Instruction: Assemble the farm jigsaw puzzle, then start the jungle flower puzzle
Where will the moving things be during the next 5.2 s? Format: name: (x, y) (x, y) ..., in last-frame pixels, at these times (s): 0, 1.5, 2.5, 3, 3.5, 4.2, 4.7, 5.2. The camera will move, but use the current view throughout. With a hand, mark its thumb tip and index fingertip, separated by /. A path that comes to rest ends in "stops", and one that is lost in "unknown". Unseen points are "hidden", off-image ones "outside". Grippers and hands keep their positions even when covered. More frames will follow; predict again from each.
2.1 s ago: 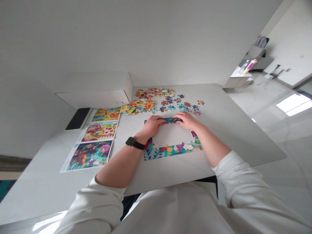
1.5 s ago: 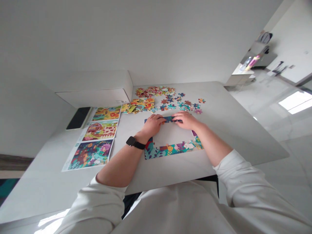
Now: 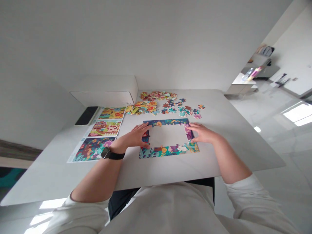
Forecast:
pink flower puzzle piece: (198, 116) (198, 116) (173, 123) (172, 123) (176, 124) (177, 128) (178, 131) (179, 127)
left hand: (150, 147)/(151, 126) (146, 125)/(140, 133) (173, 123)/(168, 123) (170, 125)/(167, 125) (172, 126)/(170, 127) (174, 132)/(175, 126) (174, 134)/(177, 131) (178, 129)/(181, 126)
right hand: (191, 142)/(185, 128) (196, 118)/(199, 116) (174, 120)/(177, 119) (185, 114)/(186, 117) (180, 119)/(179, 117) (178, 126)/(178, 125) (189, 116)/(188, 118) (188, 119)/(187, 122)

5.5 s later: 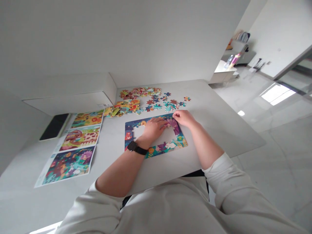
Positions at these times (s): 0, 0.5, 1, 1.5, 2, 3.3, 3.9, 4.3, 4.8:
left hand: (165, 126)/(168, 123) (165, 126)/(168, 123) (166, 127)/(170, 124) (170, 131)/(172, 126) (170, 132)/(173, 126) (132, 104)/(133, 112) (127, 124)/(130, 127) (124, 123)/(129, 126) (115, 124)/(121, 115)
right hand: (173, 116)/(172, 119) (173, 117)/(172, 119) (172, 121)/(171, 119) (171, 121)/(171, 118) (170, 121)/(171, 117) (177, 114)/(175, 115) (175, 116)/(174, 116) (189, 103)/(188, 103) (187, 101)/(188, 99)

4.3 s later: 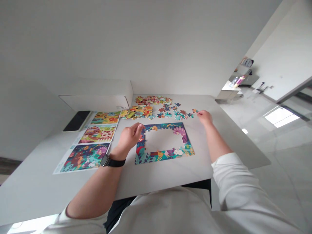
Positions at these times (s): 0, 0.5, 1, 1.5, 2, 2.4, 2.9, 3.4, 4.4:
orange patterned puzzle piece: (195, 111) (195, 111) (193, 109) (162, 131) (160, 135) (159, 138) (158, 145) stops
left hand: (141, 125)/(143, 129) (135, 125)/(139, 118) (136, 127)/(141, 119) (149, 128)/(152, 129) (159, 138)/(157, 134) (158, 140)/(157, 134) (155, 143)/(154, 143) (155, 147)/(154, 145) (158, 147)/(155, 143)
right hand: (197, 115)/(196, 115) (195, 113)/(196, 111) (190, 111)/(193, 110) (162, 133)/(166, 129) (162, 136)/(162, 133) (162, 138)/(161, 134) (161, 145)/(160, 142) (161, 147)/(160, 144) (159, 149)/(160, 145)

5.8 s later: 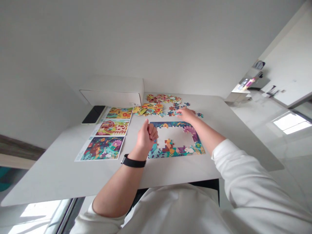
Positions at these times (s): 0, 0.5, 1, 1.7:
red-brown and teal puzzle piece: (171, 114) (171, 114) (171, 113) (176, 118)
left hand: (149, 118)/(148, 133) (146, 115)/(149, 130) (145, 115)/(150, 128) (157, 119)/(154, 128)

